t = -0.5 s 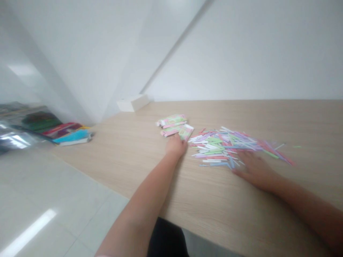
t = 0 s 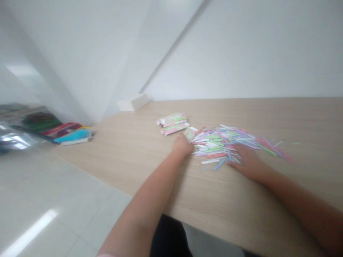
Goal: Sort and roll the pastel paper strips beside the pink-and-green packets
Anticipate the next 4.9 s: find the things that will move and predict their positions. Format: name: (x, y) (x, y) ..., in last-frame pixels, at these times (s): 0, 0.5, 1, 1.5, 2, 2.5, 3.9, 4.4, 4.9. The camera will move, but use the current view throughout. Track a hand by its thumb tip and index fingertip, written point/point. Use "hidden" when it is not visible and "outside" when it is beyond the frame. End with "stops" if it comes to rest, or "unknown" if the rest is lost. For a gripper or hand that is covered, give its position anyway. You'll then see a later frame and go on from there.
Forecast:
pink-and-green packet: (189, 135) (186, 135) (181, 134) (190, 139) (193, 142) stops

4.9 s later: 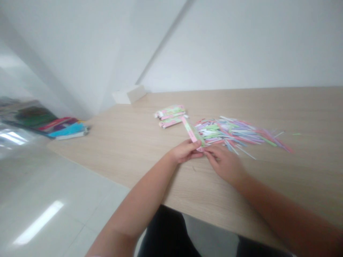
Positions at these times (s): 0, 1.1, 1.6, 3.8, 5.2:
pink-and-green packet: (193, 133) (198, 133) (200, 133) hidden (147, 124)
left hand: (202, 141)/(205, 142) (204, 148)/(211, 148) (205, 151)/(211, 150) unknown
right hand: (207, 153)/(201, 150) (205, 156)/(203, 151) (205, 156)/(204, 151) (203, 161)/(200, 160) (198, 175)/(191, 168)

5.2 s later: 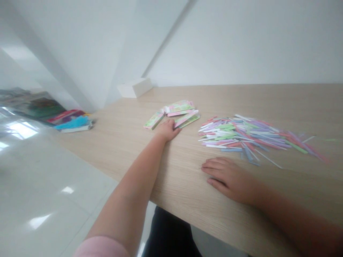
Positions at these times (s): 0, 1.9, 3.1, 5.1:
pink-and-green packet: (184, 119) (224, 143) (221, 142) hidden
left hand: (180, 129)/(174, 126) (205, 144)/(202, 148) (203, 142)/(201, 146) (184, 143)/(176, 133)

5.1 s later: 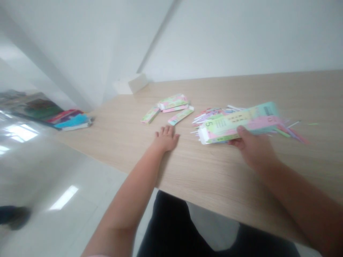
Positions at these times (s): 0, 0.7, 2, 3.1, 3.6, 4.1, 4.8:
pink-and-green packet: hidden (207, 155) (194, 140) (195, 142) (197, 144) (198, 144) (195, 139)
left hand: (180, 134)/(173, 126) (202, 127)/(221, 141) (182, 114)/(194, 122) (180, 116)/(192, 120) (184, 116)/(195, 122) (190, 118)/(200, 124) (180, 118)/(191, 123)

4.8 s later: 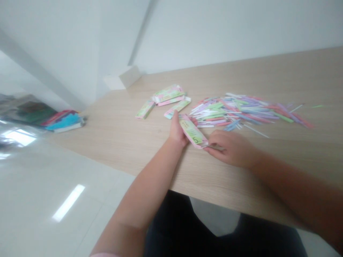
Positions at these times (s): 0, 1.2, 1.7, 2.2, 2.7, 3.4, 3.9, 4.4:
pink-and-green packet: (192, 131) (190, 130) (193, 132) (191, 130) (192, 130) (190, 128) (187, 126) (185, 125)
left hand: (176, 110)/(187, 115) (171, 112)/(182, 117) (183, 112)/(190, 117) (177, 112)/(189, 117) (178, 114)/(190, 119) (172, 112)/(187, 117) (166, 110)/(179, 114) (166, 112)/(178, 114)
right hand: (206, 149)/(209, 149) (205, 144)/(199, 144) (204, 147)/(203, 141) (206, 141)/(204, 138) (205, 138)/(207, 135) (203, 143)/(207, 140) (202, 137)/(202, 134) (204, 140)/(209, 137)

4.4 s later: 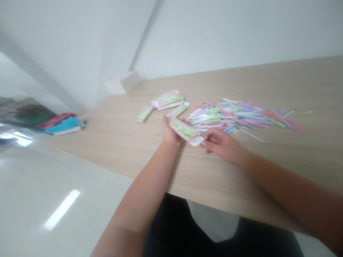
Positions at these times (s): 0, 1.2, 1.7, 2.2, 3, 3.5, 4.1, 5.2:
pink-and-green packet: (183, 129) (186, 132) (188, 133) (188, 132) (189, 133) (189, 132) (189, 133) (192, 135)
left hand: (165, 116)/(176, 118) (168, 117)/(179, 120) (170, 118)/(183, 123) (172, 118)/(182, 122) (174, 115)/(184, 120) (172, 116)/(183, 119) (171, 117)/(182, 120) unknown
right hand: (201, 144)/(206, 141) (204, 143)/(197, 138) (204, 144)/(197, 141) (206, 144)/(198, 142) stops

